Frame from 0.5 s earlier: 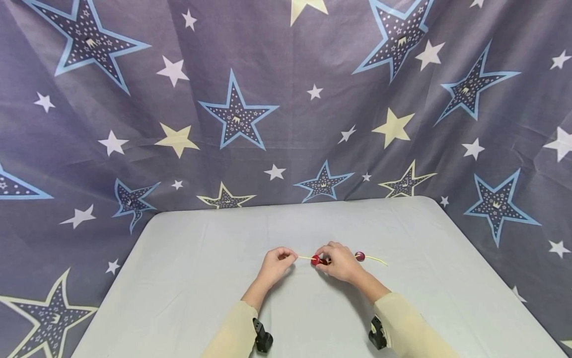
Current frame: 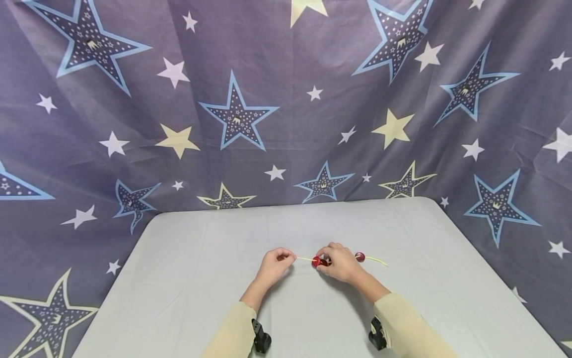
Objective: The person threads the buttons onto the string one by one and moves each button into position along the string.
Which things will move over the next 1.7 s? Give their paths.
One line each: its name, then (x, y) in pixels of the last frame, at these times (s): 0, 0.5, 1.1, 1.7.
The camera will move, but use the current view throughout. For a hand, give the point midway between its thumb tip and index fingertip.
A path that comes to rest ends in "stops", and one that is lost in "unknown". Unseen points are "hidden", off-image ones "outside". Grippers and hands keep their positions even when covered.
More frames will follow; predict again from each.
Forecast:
right hand: (311, 261) (314, 261) (357, 250) (366, 252)

